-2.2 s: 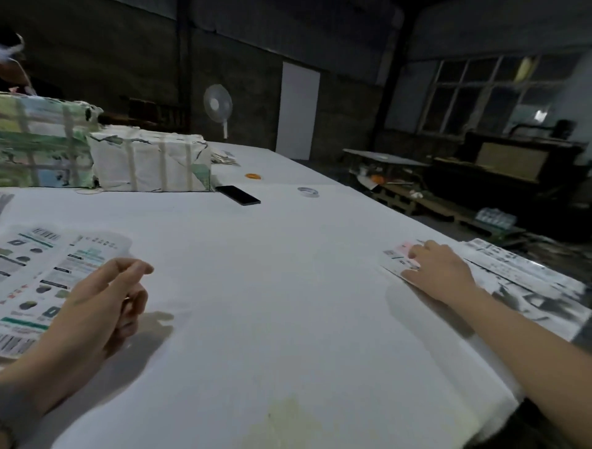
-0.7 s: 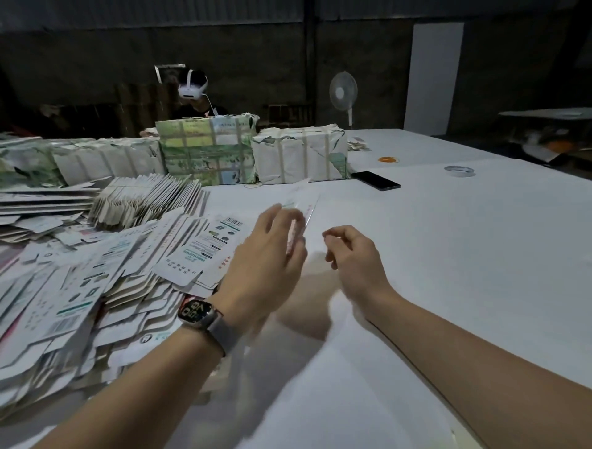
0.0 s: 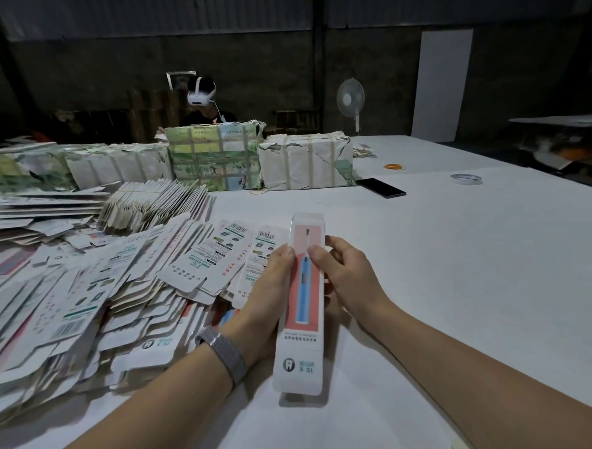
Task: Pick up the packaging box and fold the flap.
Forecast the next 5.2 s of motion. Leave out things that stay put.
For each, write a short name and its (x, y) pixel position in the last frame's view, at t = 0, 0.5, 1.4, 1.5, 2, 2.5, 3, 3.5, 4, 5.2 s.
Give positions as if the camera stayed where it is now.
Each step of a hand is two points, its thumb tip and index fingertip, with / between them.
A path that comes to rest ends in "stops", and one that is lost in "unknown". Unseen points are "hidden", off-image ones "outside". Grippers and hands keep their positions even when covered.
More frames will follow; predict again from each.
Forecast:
white and pink toothbrush box: (303, 301) (308, 302) (307, 315) (308, 315) (310, 329) (312, 342) (318, 335) (319, 333) (324, 335) (327, 340)
left hand: (293, 247)/(313, 262) (294, 247)/(297, 241) (284, 243)/(288, 236) (285, 244)/(289, 237) (293, 255)/(295, 249) (301, 258)/(299, 257) (297, 252)/(294, 246) (300, 250)/(296, 251) (305, 252)/(302, 251) (313, 255)/(306, 248)
right hand: (311, 242)/(308, 242) (310, 245)/(299, 239) (300, 252)/(303, 226) (301, 250)/(303, 228) (312, 244)/(312, 255) (313, 255)/(325, 263) (315, 252)/(316, 235) (314, 250)/(303, 251) (311, 250)/(309, 255) (306, 255)/(313, 263)

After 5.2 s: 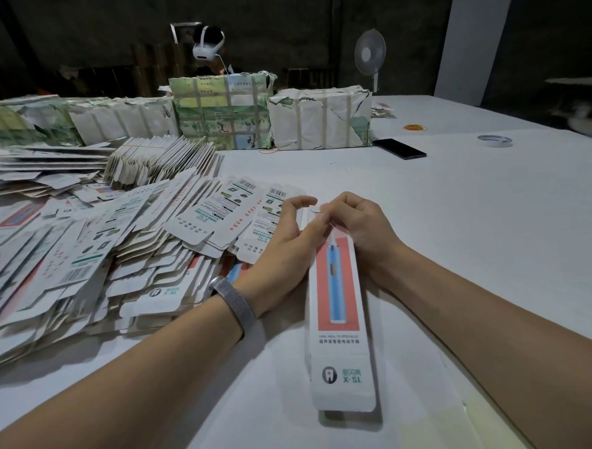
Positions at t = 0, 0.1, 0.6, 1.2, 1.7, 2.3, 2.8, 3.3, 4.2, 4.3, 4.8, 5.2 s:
white and pink toothbrush box: (338, 296) (337, 296) (333, 301) (327, 300) (329, 285) (331, 277) (348, 254) (468, 265) outside outside hidden hidden
white and pink toothbrush box: (263, 223) (263, 223) (263, 223) (263, 223) (263, 223) (263, 223) (263, 223) (263, 223) (263, 223) (263, 223) (263, 223) (287, 213)
left hand: (325, 211)/(319, 203) (325, 212)/(318, 204) (330, 218)/(323, 202) (324, 215)/(320, 206) (311, 207)/(302, 205) (307, 202)/(305, 200) (308, 200)/(287, 198) (297, 199)/(290, 197) (317, 220)/(324, 214) (318, 224)/(323, 216) (305, 238)/(309, 204) (314, 241)/(307, 213)
right hand: (318, 211)/(326, 219) (318, 212)/(322, 218) (325, 206)/(323, 217) (332, 200)/(324, 216) (324, 206)/(325, 205) (329, 196)/(328, 201) (320, 208)/(316, 199) (417, 241)/(418, 205) (462, 228)/(459, 227) (385, 228)/(384, 227) (329, 224)/(318, 226) (332, 218)/(321, 221)

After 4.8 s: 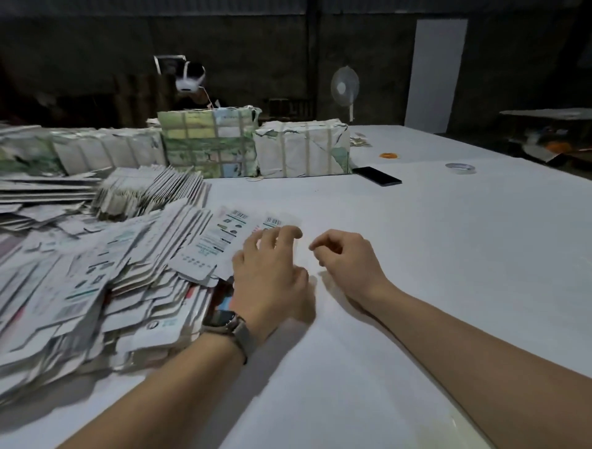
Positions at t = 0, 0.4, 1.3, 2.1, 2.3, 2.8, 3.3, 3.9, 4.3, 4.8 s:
white and pink toothbrush box: (215, 245) (215, 245) (254, 241) (261, 239) (278, 233) (308, 271) (299, 285) (312, 299) (333, 309) (334, 307)
white and pink toothbrush box: (265, 231) (279, 244) (310, 280) (303, 289) (303, 289) hidden hidden hidden hidden hidden
left hand: (297, 265)/(299, 232) (305, 268)/(297, 241) (304, 275)/(297, 251) (262, 251)/(248, 200) (284, 237)/(257, 195) (265, 229)/(303, 232) (264, 231)/(315, 238) (292, 238)/(334, 249) (310, 244)/(345, 252) (313, 240)/(345, 248)
right hand: (318, 250)/(308, 253) (320, 245)/(311, 248) (327, 239)/(319, 241) (325, 240)/(317, 243) (320, 225)/(317, 230) (312, 236)/(298, 248) (307, 252)/(302, 234) (331, 247)/(313, 249) (334, 244)/(311, 244) (338, 248)/(313, 250)

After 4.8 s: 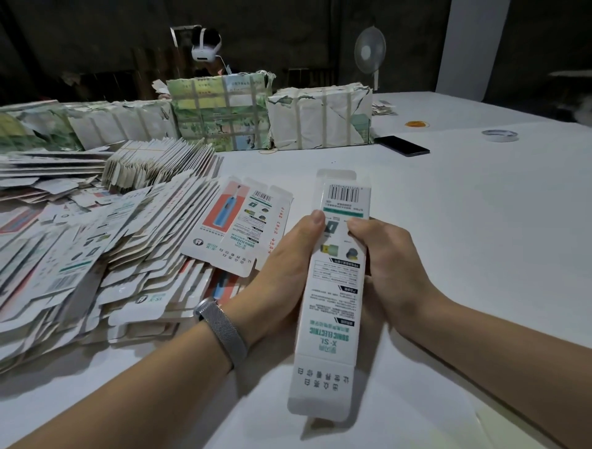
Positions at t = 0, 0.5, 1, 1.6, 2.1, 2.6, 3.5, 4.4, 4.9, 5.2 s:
white and pink toothbrush box: (335, 287) (336, 292) (330, 295) (336, 300) (339, 304) (345, 306) (339, 313) (326, 316) (317, 311) (320, 316)
left hand: (321, 212)/(358, 220) (315, 212)/(314, 184) (313, 216)/(317, 197) (322, 224)/(323, 211) (326, 227)/(326, 216) (331, 226)/(328, 219) (331, 229)/(332, 221) (334, 230)/(349, 223) (333, 238)/(355, 221) (337, 240)/(353, 221)
right hand: (350, 220)/(321, 222) (339, 224)/(315, 221) (334, 224)/(317, 201) (342, 226)/(326, 210) (345, 233)/(332, 219) (341, 225)/(359, 183) (346, 228)/(341, 215) (345, 220)/(344, 227) (350, 221)/(349, 225) (352, 221)/(350, 225)

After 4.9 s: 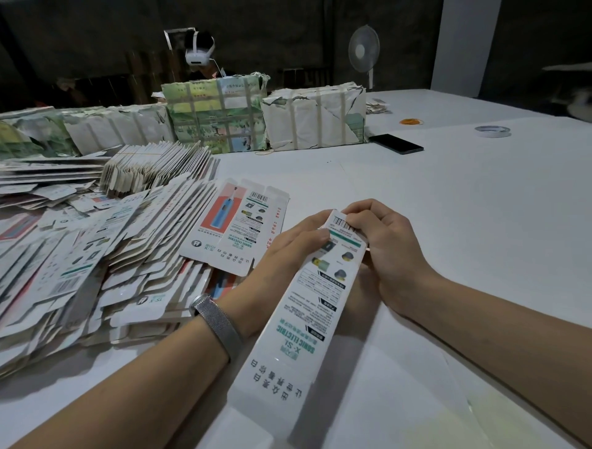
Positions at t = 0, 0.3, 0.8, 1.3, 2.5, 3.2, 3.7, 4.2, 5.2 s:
white and pink toothbrush box: (310, 305) (313, 311) (308, 311) (313, 301) (348, 280) outside outside outside hidden
white and pink toothbrush box: hidden hidden hidden hidden hidden (325, 253) (325, 253) (325, 253) (313, 250)
left hand: (327, 237)/(349, 219) (331, 239)/(347, 219) (335, 238)/(344, 208) (316, 228)/(324, 202) (317, 212)/(296, 193) (314, 224)/(329, 217) (320, 236)/(331, 227) (305, 232)/(313, 233) (326, 238)/(316, 213)
right hand: (344, 219)/(342, 223) (346, 219)/(343, 223) (348, 220)/(347, 222) (345, 214)/(340, 200) (309, 235)/(315, 206) outside outside (342, 238)/(333, 233) (363, 207)/(357, 193)

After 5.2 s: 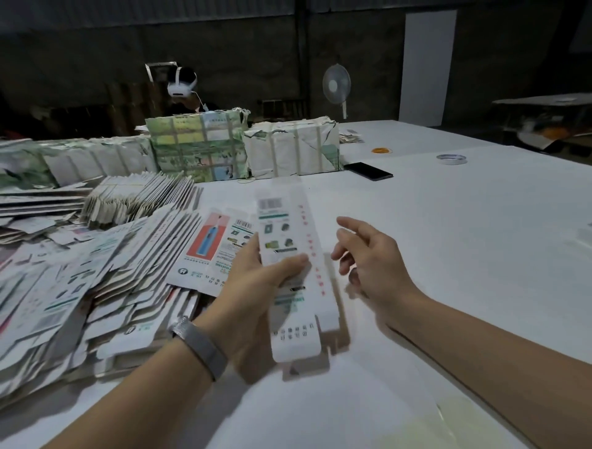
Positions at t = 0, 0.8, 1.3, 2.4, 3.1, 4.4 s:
white and pink toothbrush box: (294, 273) (307, 282) (309, 284) (322, 288) (337, 296) (324, 312)
left hand: (305, 261)/(296, 238) (293, 233)/(309, 234) (306, 239)/(301, 222) (299, 248)/(279, 210) (310, 257)/(297, 219) (299, 256)/(303, 231)
right hand: (338, 231)/(332, 219) (310, 248)/(297, 232) (306, 257)/(293, 242) (309, 259)/(292, 248) (324, 242)/(314, 214) (323, 251)/(324, 231)

